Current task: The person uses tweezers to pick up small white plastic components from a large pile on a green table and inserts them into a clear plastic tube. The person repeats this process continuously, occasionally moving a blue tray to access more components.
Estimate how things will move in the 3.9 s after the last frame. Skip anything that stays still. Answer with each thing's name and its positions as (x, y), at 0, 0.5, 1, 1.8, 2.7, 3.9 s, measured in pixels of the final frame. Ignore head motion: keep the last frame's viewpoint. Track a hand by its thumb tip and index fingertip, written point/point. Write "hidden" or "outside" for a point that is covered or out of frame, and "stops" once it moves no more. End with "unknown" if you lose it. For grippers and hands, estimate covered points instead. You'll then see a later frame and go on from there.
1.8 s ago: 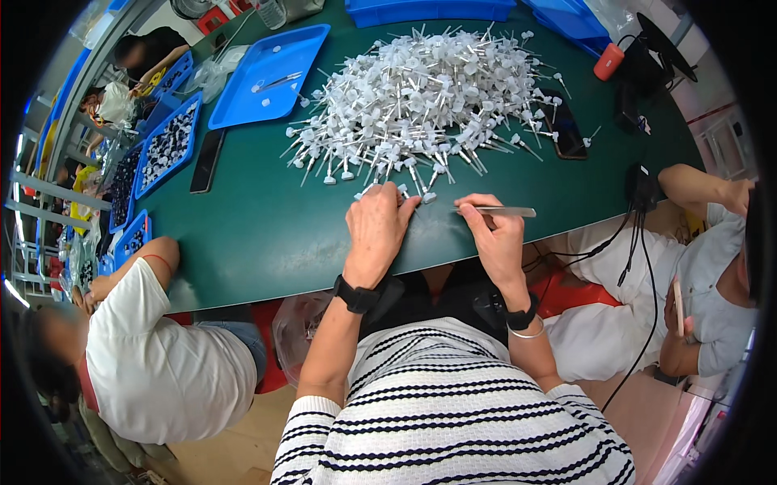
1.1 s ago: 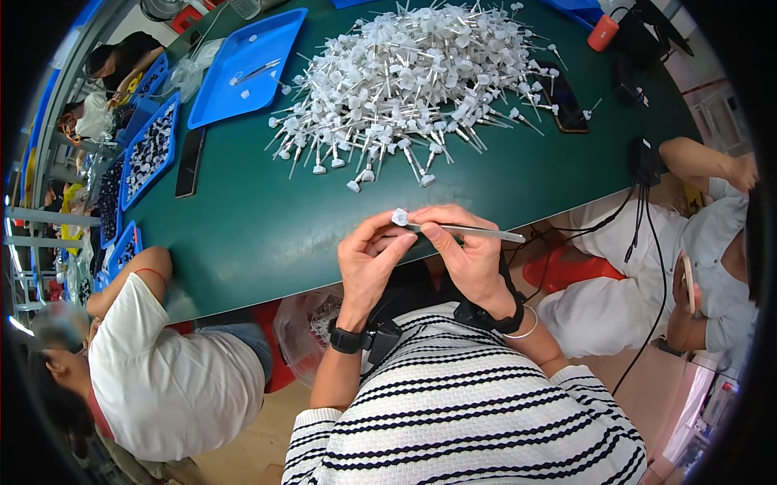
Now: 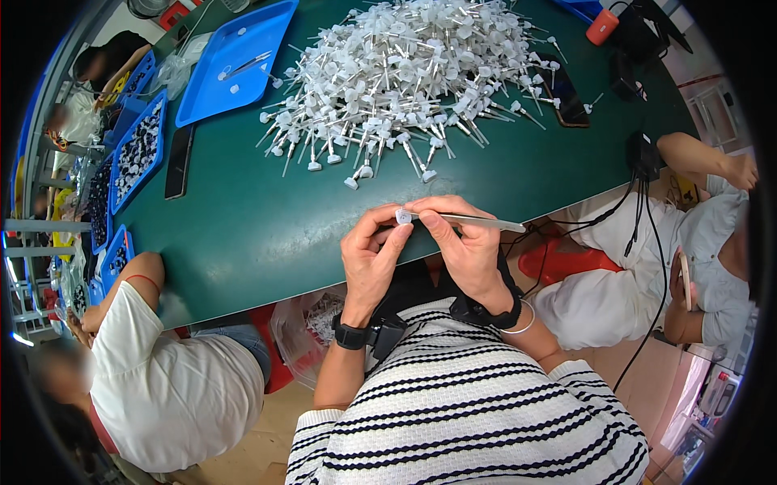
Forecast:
metal tweezers: (469, 219) (469, 218) (471, 220) (469, 219) (450, 223) (472, 215)

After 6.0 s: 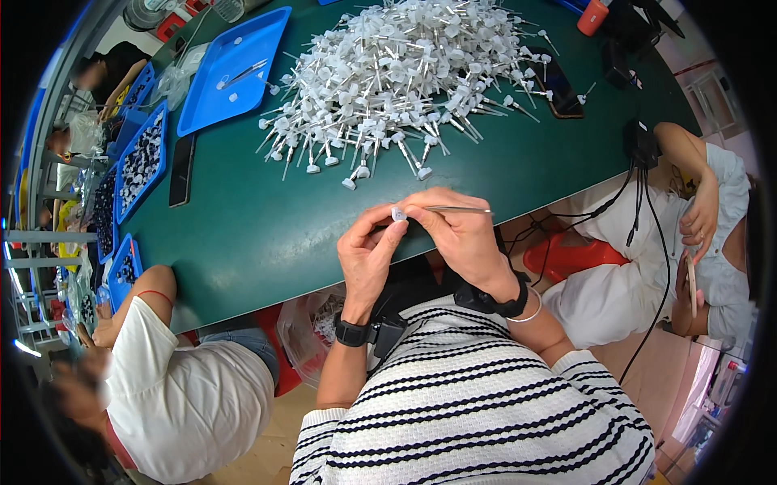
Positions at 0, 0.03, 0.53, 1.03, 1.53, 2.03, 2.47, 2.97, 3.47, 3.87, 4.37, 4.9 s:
metal tweezers: (448, 209) (444, 209) (494, 202) (491, 204) (505, 196) (468, 202) (467, 209) stops
white plastic component with thin stem: (398, 213) (397, 213) (384, 221) (324, 348) hidden hidden hidden hidden hidden hidden hidden hidden
white plastic component with thin stem: (348, 184) (348, 184) (348, 184) (348, 184) (346, 186) (375, 209) (399, 216) (404, 209) stops
left hand: (400, 225)/(398, 207) (399, 224)/(397, 206) (387, 228)/(388, 210) (327, 346)/(327, 337) (343, 190)/(351, 172) (376, 215)/(375, 198) (395, 227)/(392, 207) (404, 220)/(401, 199) unknown
right hand: (412, 209)/(411, 204) (411, 209)/(409, 204) (456, 201)/(447, 195) (454, 205)/(444, 199) (472, 194)/(462, 190) (432, 209)/(421, 205) (430, 211)/(419, 203) (431, 204)/(422, 197) stops

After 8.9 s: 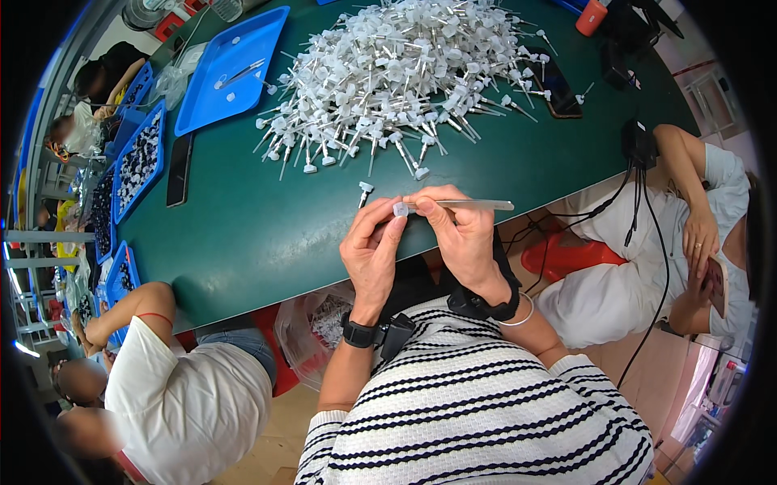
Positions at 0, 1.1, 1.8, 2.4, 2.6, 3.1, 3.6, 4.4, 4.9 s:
metal tweezers: (461, 204) (441, 201) (459, 206) (455, 207) (454, 207) (453, 206) (443, 200) (490, 207) (473, 200)
white plastic component with thin stem: (401, 210) (396, 209) (390, 207) (391, 206) (391, 208) (389, 209) (390, 207) (329, 321) hidden
left hand: (401, 220)/(396, 200) (395, 220)/(388, 203) (388, 216)/(385, 195) (389, 216)/(387, 197) (389, 215)/(387, 197) (386, 215)/(386, 197) (388, 216)/(386, 196) (328, 324)/(327, 314) (364, 200)/(355, 194)
right hand: (419, 199)/(417, 198) (407, 203)/(408, 199) (417, 203)/(410, 198) (414, 203)/(407, 197) (414, 203)/(406, 196) (411, 205)/(406, 199) (404, 205)/(400, 195) (454, 211)/(446, 203) (442, 201)/(434, 195)

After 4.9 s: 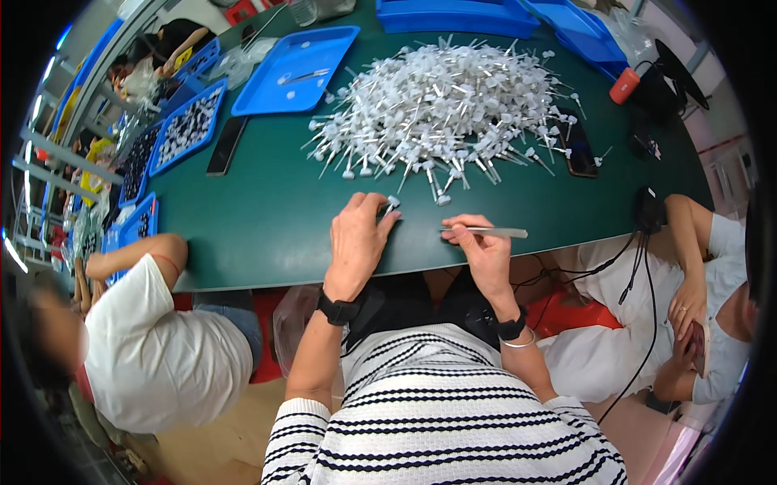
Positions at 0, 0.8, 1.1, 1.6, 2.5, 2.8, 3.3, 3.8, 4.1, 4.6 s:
white plastic component with thin stem: (393, 201) (423, 212) (427, 212) (429, 213) stops
left hand: (390, 212)/(384, 204) (420, 221)/(426, 206) (424, 221)/(430, 206) (426, 224)/(431, 208) stops
right hand: (457, 226)/(451, 221) (452, 214)/(441, 205) stops

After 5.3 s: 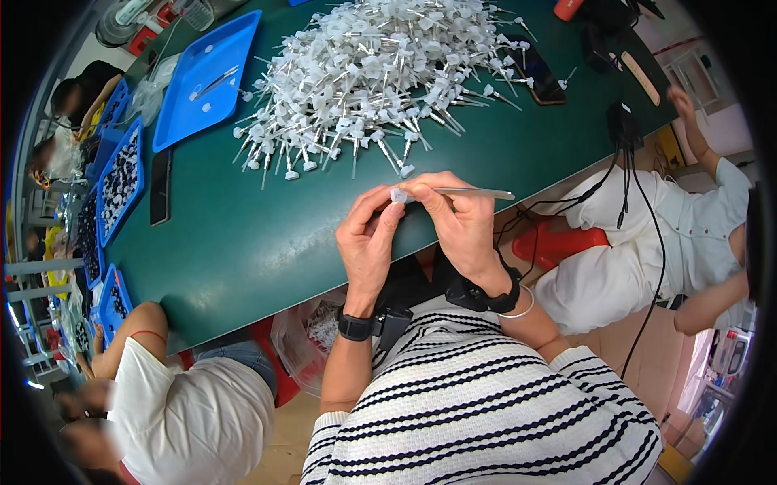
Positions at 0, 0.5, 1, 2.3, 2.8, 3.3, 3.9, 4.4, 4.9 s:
metal tweezers: (459, 192) (461, 190) (450, 180) (454, 186) (461, 184) (456, 189) (440, 195) (478, 215) (478, 232)
white plastic component with thin stem: (398, 195) (396, 194) (395, 193) (394, 192) (393, 190) (388, 191) (390, 196) (389, 208) (390, 231)
left hand: (397, 205)/(397, 188) (396, 203)/(394, 185) (392, 201)/(389, 185) (390, 201)/(389, 183) (388, 200)/(386, 182) (385, 199)/(385, 181) (387, 201)/(383, 182) (387, 218)/(388, 192) (393, 241)/(385, 215)
right hand: (416, 187)/(413, 185) (417, 184)/(411, 183) (407, 182)/(409, 184) (412, 188)/(412, 185) (422, 180)/(421, 176) (411, 186)/(406, 181) (407, 192)/(407, 187) (442, 215)/(427, 205) (436, 235)/(421, 221)

